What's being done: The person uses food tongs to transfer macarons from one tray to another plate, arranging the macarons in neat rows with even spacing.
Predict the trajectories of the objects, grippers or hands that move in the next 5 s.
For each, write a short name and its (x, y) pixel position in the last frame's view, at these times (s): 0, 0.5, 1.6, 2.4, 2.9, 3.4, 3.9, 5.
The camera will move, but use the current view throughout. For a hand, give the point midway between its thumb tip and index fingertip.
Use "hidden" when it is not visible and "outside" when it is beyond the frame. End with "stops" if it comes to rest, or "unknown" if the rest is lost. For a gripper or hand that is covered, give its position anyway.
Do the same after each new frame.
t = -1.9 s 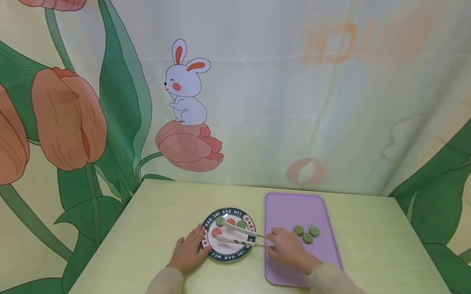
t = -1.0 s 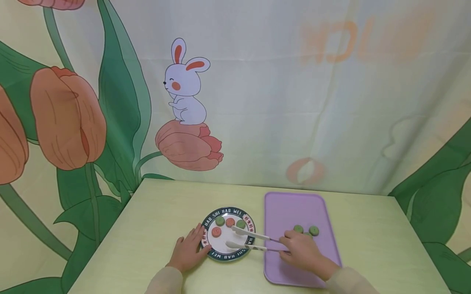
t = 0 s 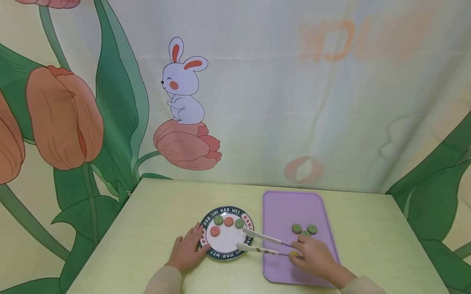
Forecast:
white food tongs: (272, 246) (277, 247) (292, 243) (306, 241) (311, 238) (316, 235) (319, 233) (320, 234)
right hand: (281, 241) (284, 242) (300, 237) (314, 236) (318, 235) (320, 232) (324, 231) (325, 233)

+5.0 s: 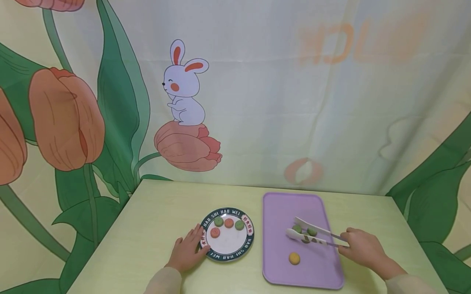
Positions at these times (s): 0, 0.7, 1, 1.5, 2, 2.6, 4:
white food tongs: (320, 236) (322, 237) (321, 236) (320, 235) (320, 234) (316, 231) (293, 227)
green macaron: (297, 229) (298, 229) (298, 227) (297, 226) (297, 224) (292, 221) (268, 220)
right hand: (325, 235) (326, 236) (325, 236) (325, 236) (325, 234) (321, 230) (298, 224)

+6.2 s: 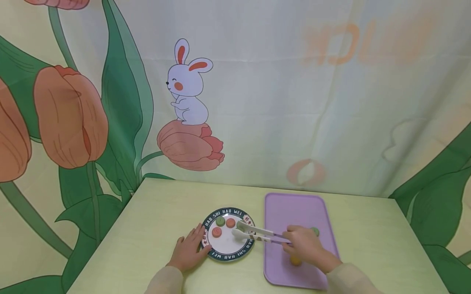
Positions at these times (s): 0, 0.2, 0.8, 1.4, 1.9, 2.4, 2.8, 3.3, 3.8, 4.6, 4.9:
white food tongs: (263, 235) (262, 236) (258, 236) (254, 236) (253, 236) (253, 237) (254, 238) (258, 239) (264, 238) (272, 241) (274, 243)
green macaron: (240, 229) (238, 229) (234, 230) (231, 231) (229, 231) stops
right hand: (273, 230) (272, 231) (267, 231) (263, 230) (262, 230) (262, 231) (262, 231) (267, 231) (272, 230) (283, 235) (286, 236)

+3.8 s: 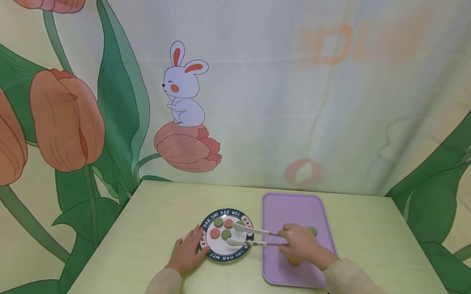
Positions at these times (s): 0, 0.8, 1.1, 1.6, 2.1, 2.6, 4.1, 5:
white food tongs: (262, 238) (270, 241) (272, 243) (281, 246) (288, 247) (295, 248) (316, 259) (321, 261)
right hand: (270, 231) (281, 235) (284, 236) (290, 237) (295, 237) (304, 242) (321, 252) (327, 254)

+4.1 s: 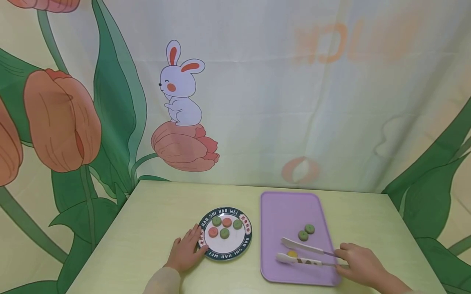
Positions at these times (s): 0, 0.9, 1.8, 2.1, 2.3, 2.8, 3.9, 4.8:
white food tongs: (313, 256) (318, 258) (318, 256) (318, 254) (319, 251) (319, 247) (305, 239) (291, 236)
yellow macaron: (292, 256) (292, 256) (291, 251) (291, 248) (291, 244) (291, 240) (276, 233) (264, 231)
right hand: (319, 248) (324, 251) (325, 249) (325, 248) (326, 245) (325, 241) (311, 232) (300, 230)

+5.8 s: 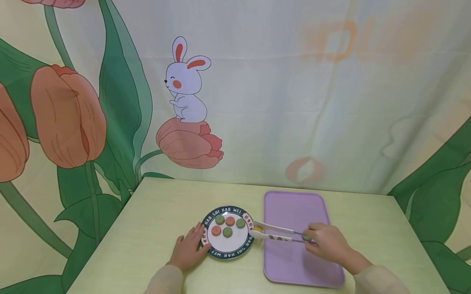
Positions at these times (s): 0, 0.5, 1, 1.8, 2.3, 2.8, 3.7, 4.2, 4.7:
white food tongs: (284, 234) (280, 235) (276, 235) (272, 235) (268, 236) stops
yellow macaron: (258, 229) (254, 230) (251, 231) (247, 231) (243, 232) (243, 233) stops
right hand: (294, 229) (291, 231) (285, 228) (281, 228) (278, 229) stops

